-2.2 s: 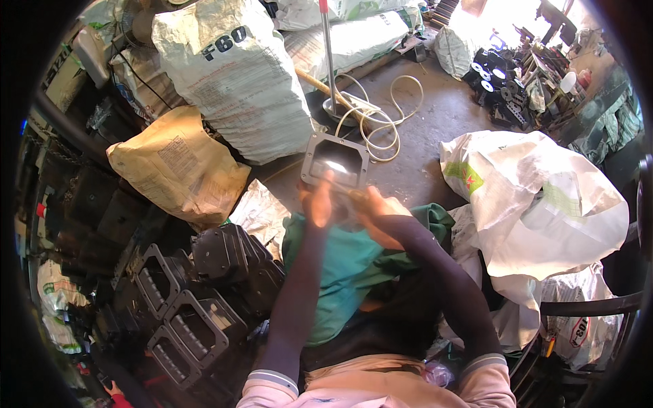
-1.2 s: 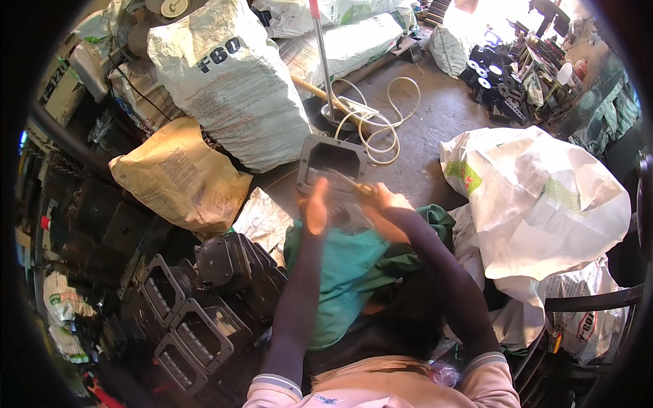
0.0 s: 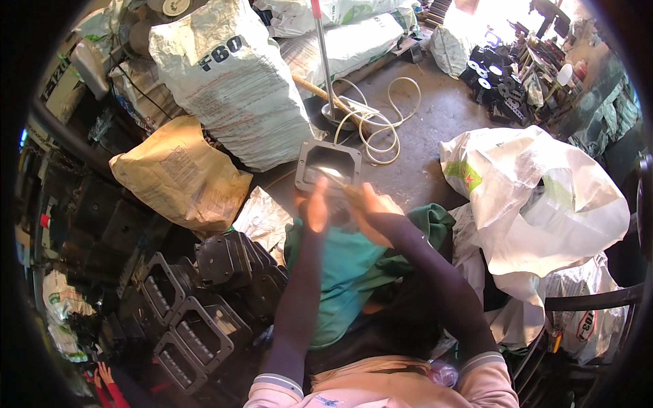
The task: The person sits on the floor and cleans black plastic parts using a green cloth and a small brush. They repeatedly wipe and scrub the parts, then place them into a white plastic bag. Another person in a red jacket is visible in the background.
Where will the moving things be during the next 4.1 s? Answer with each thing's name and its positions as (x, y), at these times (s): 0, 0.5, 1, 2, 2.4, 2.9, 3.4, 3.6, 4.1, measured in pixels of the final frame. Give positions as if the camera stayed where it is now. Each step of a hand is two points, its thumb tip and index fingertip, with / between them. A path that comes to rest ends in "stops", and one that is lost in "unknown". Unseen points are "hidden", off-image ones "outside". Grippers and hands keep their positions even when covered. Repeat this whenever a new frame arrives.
large black plastic handle housing: (329, 167) (322, 166) (334, 167) (350, 189) (339, 176) (322, 168) (320, 167) (320, 167) (327, 170)
yellow air blow gun: (352, 192) (398, 216) (380, 221) (398, 203) (424, 195) (395, 240) (373, 217) (382, 220) (348, 213)
left hand: (322, 179)/(310, 172) (314, 178)/(304, 174) (337, 187)/(310, 161) (359, 208)/(368, 204) (341, 199)/(352, 195) (323, 181)/(302, 167) (316, 184)/(304, 174) (310, 182)/(309, 176) (320, 186)/(313, 177)
right hand: (358, 206)/(363, 192) (393, 240)/(401, 224) (391, 233)/(398, 223) (404, 224)/(411, 207) (422, 215)/(430, 203) (398, 249)/(406, 237) (371, 235)/(380, 223) (380, 236)/(388, 224) (350, 231)/(357, 215)

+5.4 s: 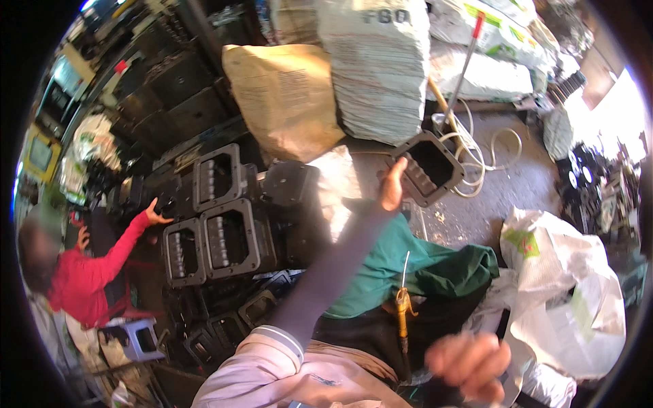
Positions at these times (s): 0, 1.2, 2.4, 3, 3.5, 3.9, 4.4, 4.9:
large black plastic handle housing: (426, 168) (436, 169) (336, 303) (389, 237) (375, 218) (378, 221) (380, 241) (388, 260)
green cloth: (398, 260) (398, 260) (398, 260) (398, 260) (395, 271) (440, 261) stops
left hand: (401, 160)/(406, 156) (415, 160)/(415, 152) (310, 309)/(320, 288) (371, 269)/(370, 240) (334, 207)/(355, 207) (338, 209)/(359, 209) (327, 219)/(362, 221) (337, 233)/(368, 238)
right hand: (471, 382)/(458, 367) (474, 353)/(461, 326) (361, 312)/(357, 282) (402, 285)/(424, 250) (471, 273)/(482, 266) (454, 263)/(457, 255) (424, 247)/(417, 240) (428, 246)/(415, 244)

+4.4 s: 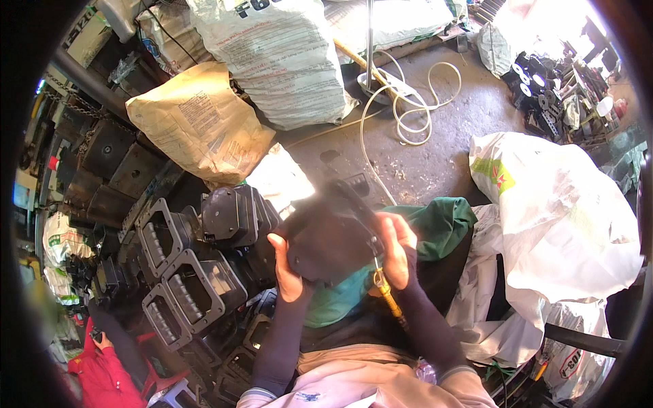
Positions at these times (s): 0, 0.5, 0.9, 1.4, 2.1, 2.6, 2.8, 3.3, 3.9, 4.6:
large black plastic handle housing: (331, 237) (344, 255) (323, 233) (304, 236) (328, 208) (322, 211) (322, 219) (348, 226) (330, 234) (319, 231)
green cloth: (408, 230) (408, 230) (408, 230) (358, 251) (344, 270) (345, 264) (352, 262) (331, 299) (331, 299) (361, 275)
left hand: (269, 237)/(305, 223) (275, 253)/(314, 242) (321, 262)/(330, 243) (280, 243)/(291, 233) (328, 236)/(327, 213) (289, 217)/(305, 206) (275, 226)/(292, 215) (291, 231)/(314, 222) (319, 250)/(320, 216) (275, 242)/(299, 229)
right hand: (380, 225)/(371, 220) (384, 223)/(370, 225) (345, 270)/(351, 213) (391, 274)/(395, 251) (339, 202)/(340, 175) (377, 254)/(371, 240) (430, 238)/(427, 229) (382, 254)/(370, 238) (385, 243)/(383, 226) (417, 204)/(409, 199)

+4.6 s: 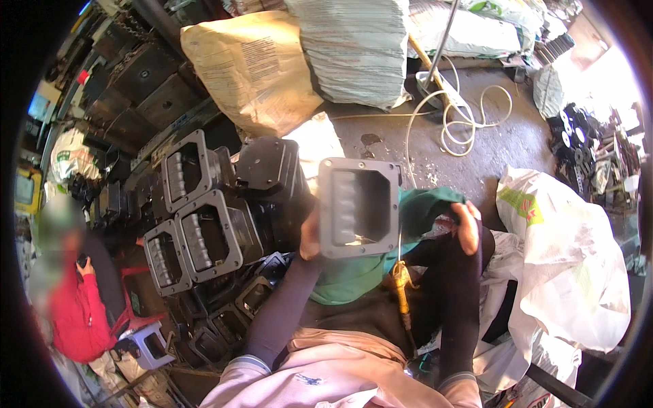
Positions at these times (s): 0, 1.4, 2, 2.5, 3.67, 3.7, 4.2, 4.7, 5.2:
large black plastic handle housing: (358, 208) (390, 237) (389, 239) (365, 286) hidden hidden hidden hidden hidden
yellow air blow gun: (401, 280) (401, 280) (401, 280) (401, 280) (401, 280) (401, 280) (401, 280) (401, 280) (454, 287)
green cloth: (377, 263) (347, 242) (347, 242) (347, 242) (347, 242) (347, 242) (364, 242) stops
small black plastic handle housing: (390, 174) (390, 174) (390, 174) (390, 174) (390, 174) (390, 174) (390, 174) (388, 174) (378, 185)
left hand: (310, 207)/(338, 200) (393, 261)/(391, 203) (388, 230)/(392, 199) (353, 337)/(316, 268) (184, 327)/(184, 333) (185, 328)/(184, 333) (242, 341)/(237, 346) (391, 160)/(385, 150) (377, 179)/(373, 176)
right hand: (451, 210)/(445, 204) (398, 224)/(396, 201) (438, 251)/(435, 231) (393, 271)/(400, 255) (426, 241)/(429, 230) (426, 236)/(429, 228) (410, 210)/(418, 202) (397, 290)/(407, 276) (443, 295)/(447, 282)

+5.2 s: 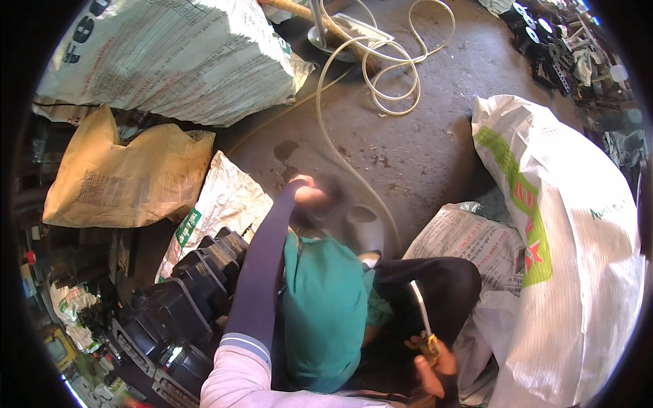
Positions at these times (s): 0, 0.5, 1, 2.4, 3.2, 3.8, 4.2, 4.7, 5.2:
yellow air blow gun: (430, 347) (389, 322) (360, 242) hidden (351, 263) (347, 270) (343, 264) (317, 245) (307, 244)
small black plastic handle housing: (320, 197) (271, 119) (288, 138) (278, 154) (266, 167) (281, 156) (275, 159) (282, 171) (274, 185)
left hand: (316, 193)/(311, 188) (271, 126)/(255, 135) (298, 141)/(283, 145) (295, 174)/(275, 158) (278, 193)/(254, 183) (281, 183)/(269, 176) (273, 186)/(273, 175) (287, 195)/(286, 191) (283, 202)/(286, 201)
right hand: (415, 362)/(422, 337) (380, 341)/(392, 320) (350, 268)/(368, 251) (324, 237)/(329, 203) (361, 286)/(373, 266) (347, 297)/(362, 274) (345, 298)/(347, 266) (317, 276)/(332, 252) (318, 268)/(332, 247)

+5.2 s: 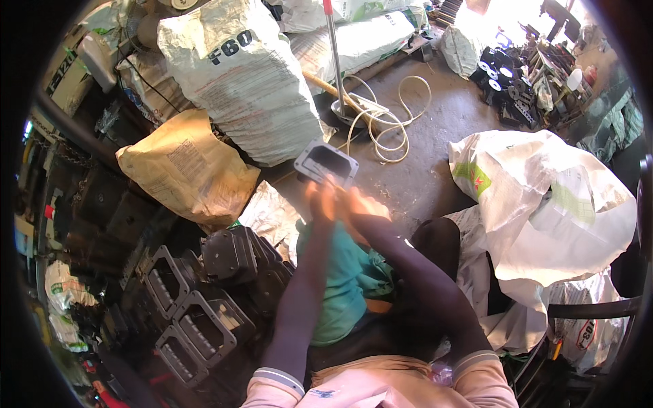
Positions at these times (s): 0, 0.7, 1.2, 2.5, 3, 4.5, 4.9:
yellow air blow gun: (344, 194) (363, 211) (354, 193) (355, 190) (372, 198) (416, 213) (415, 218)
small black plastic handle housing: (326, 165) (317, 167) (326, 165) (331, 161) (325, 159) (351, 164) (371, 168)
left hand: (330, 175)/(329, 181) (321, 175)/(314, 183) (330, 174)/(323, 179) (332, 176)/(328, 179) (327, 173)/(322, 179) (348, 183)/(342, 177) (355, 189)/(350, 186)
right hand: (350, 207)/(358, 198) (365, 227)/(373, 219) (357, 208)/(363, 202) (353, 208)/(353, 193) (372, 213)/(376, 201) (413, 229)/(422, 221) (407, 224)/(416, 220)

